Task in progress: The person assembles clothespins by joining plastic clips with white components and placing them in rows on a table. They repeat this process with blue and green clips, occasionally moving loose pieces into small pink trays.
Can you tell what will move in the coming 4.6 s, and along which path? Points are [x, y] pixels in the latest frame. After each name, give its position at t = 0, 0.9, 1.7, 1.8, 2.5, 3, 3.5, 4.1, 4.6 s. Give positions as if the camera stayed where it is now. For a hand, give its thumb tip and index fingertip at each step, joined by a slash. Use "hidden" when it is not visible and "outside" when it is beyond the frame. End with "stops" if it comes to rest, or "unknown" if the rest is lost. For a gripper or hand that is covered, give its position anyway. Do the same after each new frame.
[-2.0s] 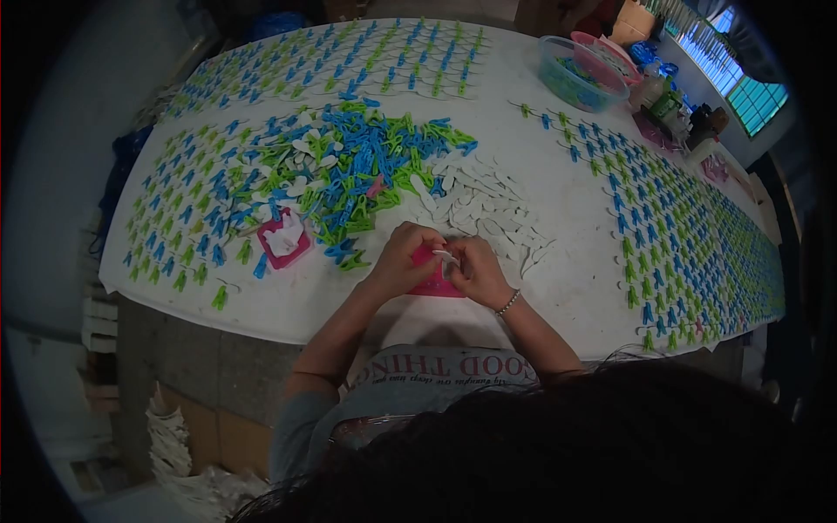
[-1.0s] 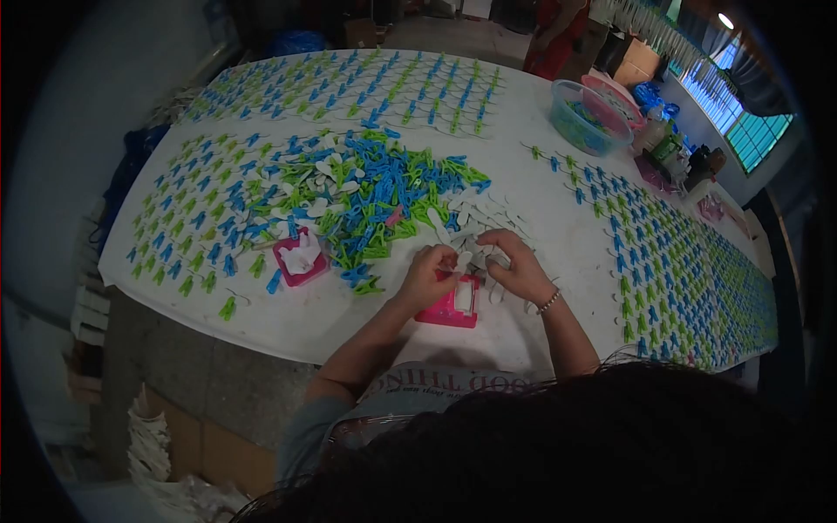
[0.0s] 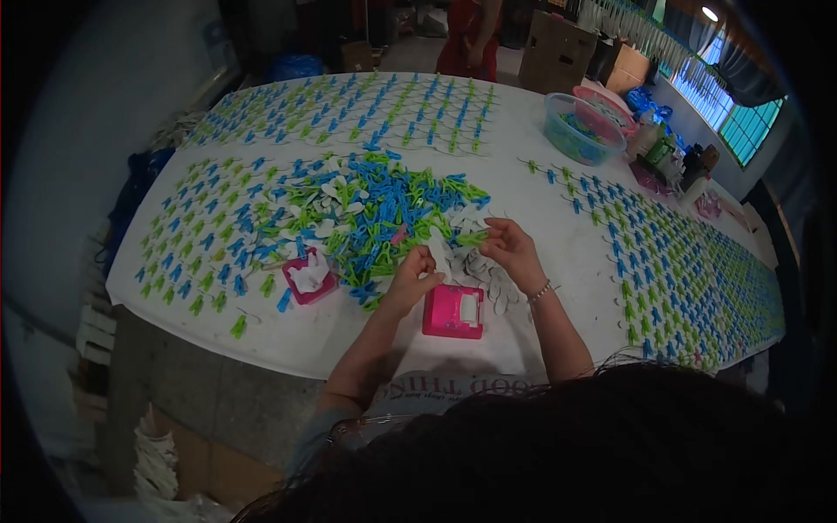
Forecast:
white fabric strip: [439, 252] [473, 253] [555, 191] stops
green plastic clothespin: [475, 235] [489, 260] [560, 192] stops
white fabric strip: hidden hidden hidden hidden hidden [532, 224] [545, 218] [474, 273] [463, 296]
left hand: [442, 277]/[434, 257] [457, 284]/[451, 261] [425, 261]/[420, 259] [425, 261]/[421, 260] [425, 262]/[421, 260] [424, 263]/[421, 260] [417, 262]/[414, 258] [467, 265]/[466, 259] [456, 294]/[457, 289]
right hand: [482, 245]/[485, 227] [501, 268]/[502, 266] [562, 194]/[557, 196] [563, 193]/[557, 195] [520, 229]/[526, 231] [536, 227]/[541, 230] [556, 223]/[559, 226] [486, 284]/[488, 282] [475, 307]/[476, 302]

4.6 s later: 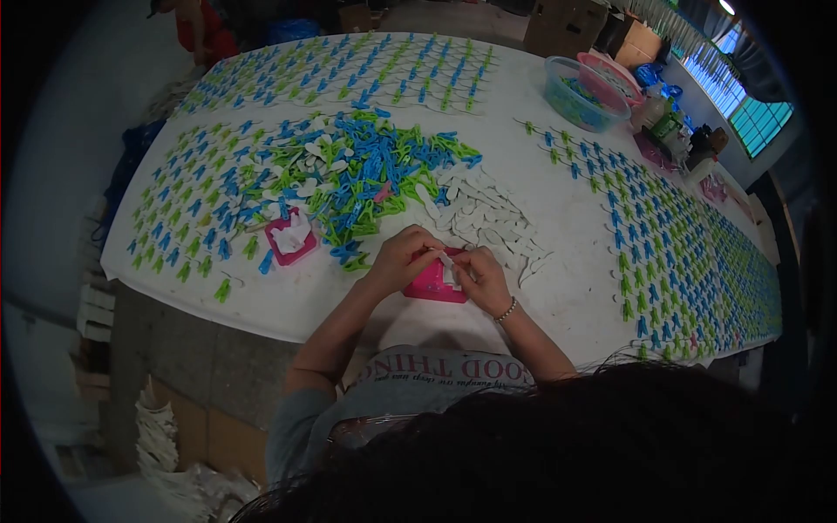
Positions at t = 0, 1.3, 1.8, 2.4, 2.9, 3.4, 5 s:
white fabric strip: [445, 258] [447, 261] [461, 268] [437, 228] [402, 244] [402, 246] [415, 242]
green plastic clothespin: hidden hidden hidden hidden hidden [441, 163] [463, 238]
left hand: [436, 255]/[437, 249] [438, 267]/[440, 250] [446, 272]/[447, 260] [430, 249]/[422, 234] [402, 270]/[391, 254] [405, 272]/[396, 254] [414, 270]/[406, 247]
right hand: [458, 269]/[459, 264] [456, 275]/[456, 257] [481, 276]/[479, 258] [469, 216]/[461, 199] [431, 193]/[428, 177] [435, 173]/[444, 172] [474, 253]/[476, 231]

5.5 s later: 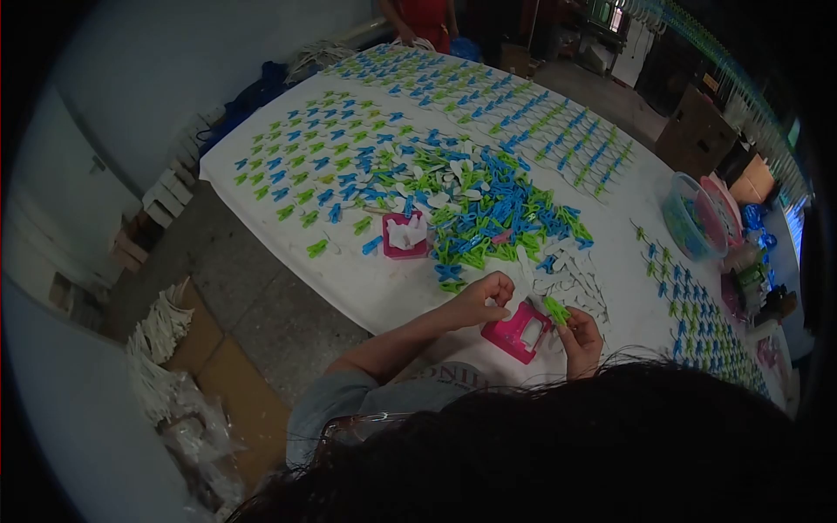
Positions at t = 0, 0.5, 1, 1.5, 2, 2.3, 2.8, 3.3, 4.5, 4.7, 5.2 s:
white fabric strip: [518, 295] [523, 296] [532, 299] [528, 301] [611, 304] [628, 328] [635, 333] [632, 330] [632, 334] [635, 326] [626, 246]
green plastic clothespin: [555, 311] [558, 312] [540, 315] [543, 308] [611, 313] [630, 336] [634, 342] [632, 337] [630, 343] [635, 336] [633, 252]
left hand: [507, 317]/[510, 294] [509, 317]/[512, 296] [515, 317]/[517, 295] [514, 310]/[516, 289] [497, 295]/[493, 288] [491, 294]/[486, 296] [494, 290]/[490, 299] [498, 288]/[493, 301] [493, 303]/[493, 312] [502, 292]/[497, 304] [496, 291]/[490, 300]
right hand: [560, 327]/[568, 309] [560, 330]/[569, 311] [545, 332]/[550, 314] [547, 326]/[554, 309] [612, 330]/[608, 330] [625, 350]/[620, 351] [629, 353]/[624, 352] [627, 346]/[622, 346] [628, 352]/[624, 351] [633, 342]/[630, 341] [632, 256]/[629, 254]

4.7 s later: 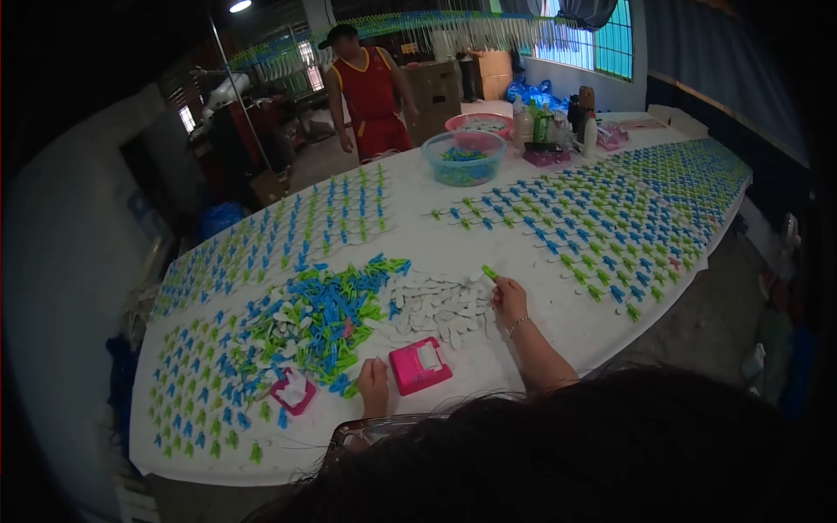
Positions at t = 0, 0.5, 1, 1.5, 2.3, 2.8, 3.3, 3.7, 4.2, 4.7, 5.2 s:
white fabric strip: [483, 269] [429, 235] [434, 224] hidden hidden hidden [434, 224] stops
green plastic clothespin: [490, 273] [436, 232] [440, 223] hidden hidden hidden [440, 227] stops
white fabric strip: hidden hidden hidden hidden hidden hidden [435, 296] [400, 344] [405, 341] [409, 350] [423, 350]
left hand: [377, 359]/[385, 369] [378, 362]/[383, 371] [386, 360]/[387, 369] [351, 376]/[351, 383] [354, 356]/[351, 363] [379, 362]/[382, 363] [171, 309]/[157, 316] [393, 355]/[388, 336] [392, 339]/[393, 334] [401, 351]/[399, 346] [411, 359]/[407, 356]
right hand: [498, 276]/[495, 279] [441, 235]/[437, 237] [442, 225]/[440, 227] [421, 272]/[429, 265] [433, 269]/[440, 263] [427, 250]/[426, 250] [442, 294]/[438, 288] [418, 348]/[421, 345] [423, 347]/[415, 340] [426, 352]/[420, 346] [444, 349]/[436, 344]

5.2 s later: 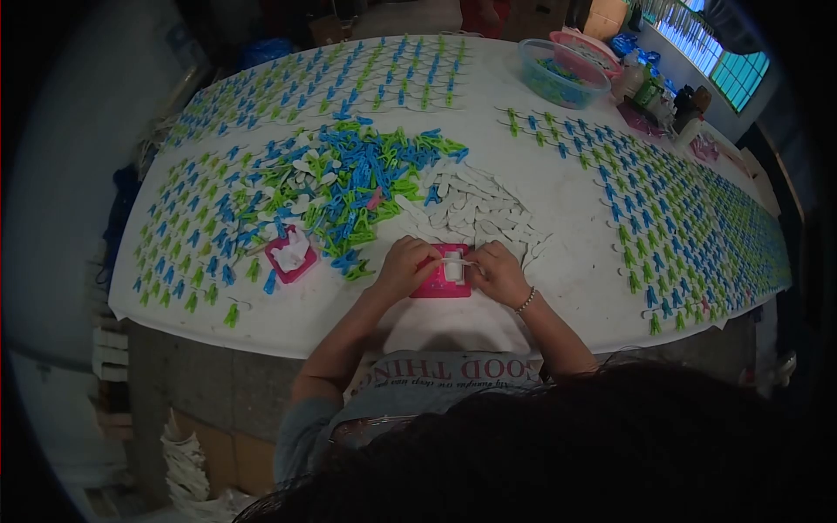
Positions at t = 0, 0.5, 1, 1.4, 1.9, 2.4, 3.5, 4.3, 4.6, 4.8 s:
white fabric strip: [454, 260] [462, 250] [445, 256] [456, 263] [480, 261] [447, 232] [429, 213] [424, 210] [425, 214] [426, 227]
left hand: [437, 265]/[434, 260] [451, 263]/[446, 260] [437, 263]/[438, 246] [439, 267]/[440, 254] [466, 266]/[467, 251] [442, 242]/[436, 223] [409, 225]/[407, 210] [423, 230]/[409, 212] [429, 234]/[413, 214] [427, 238]/[411, 207]
right hand: [477, 268]/[471, 260] [466, 256]/[464, 234] [457, 267]/[452, 250] [473, 268]/[468, 254] [499, 266]/[494, 250] [696, 195]/[714, 179] [500, 185]/[503, 185] [433, 238]/[436, 208] [432, 237]/[438, 208] [448, 243]/[450, 217]

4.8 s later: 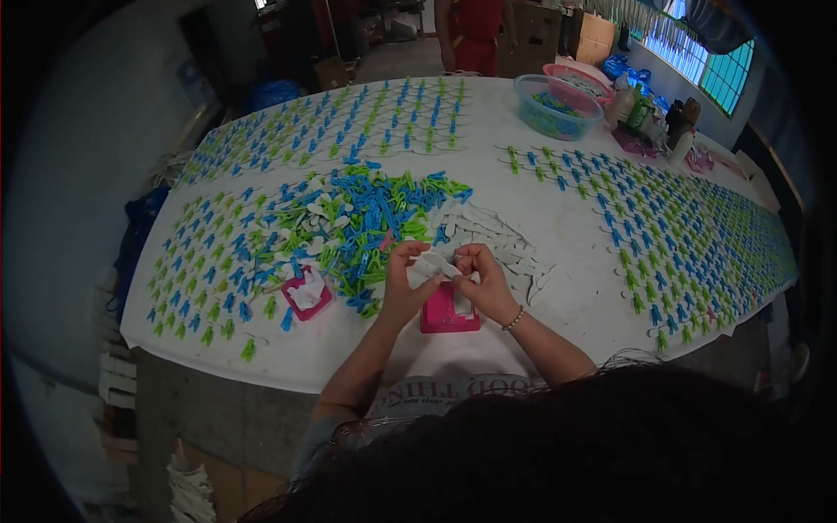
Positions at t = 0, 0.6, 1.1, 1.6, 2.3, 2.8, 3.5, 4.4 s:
white fabric strip: [435, 265] [462, 297] [465, 297] [478, 288] [399, 257] [409, 242] [428, 257] [476, 164]
blue plastic clothespin: hidden hidden hidden hidden hidden [468, 220] [454, 270] [483, 165]
left hand: [437, 275]/[421, 247] [446, 302]/[446, 284] [449, 303]/[449, 286] [461, 294]/[458, 279] [393, 277]/[384, 263] [410, 259]/[405, 241] [431, 278]/[422, 259] [411, 278]/[407, 274]
right hand: [456, 279]/[458, 254] [484, 304]/[476, 288] [482, 304]/[478, 289] [497, 289]/[487, 268] [462, 200]/[457, 196] [479, 232]/[478, 213] [469, 282]/[464, 265] [484, 166]/[480, 168]

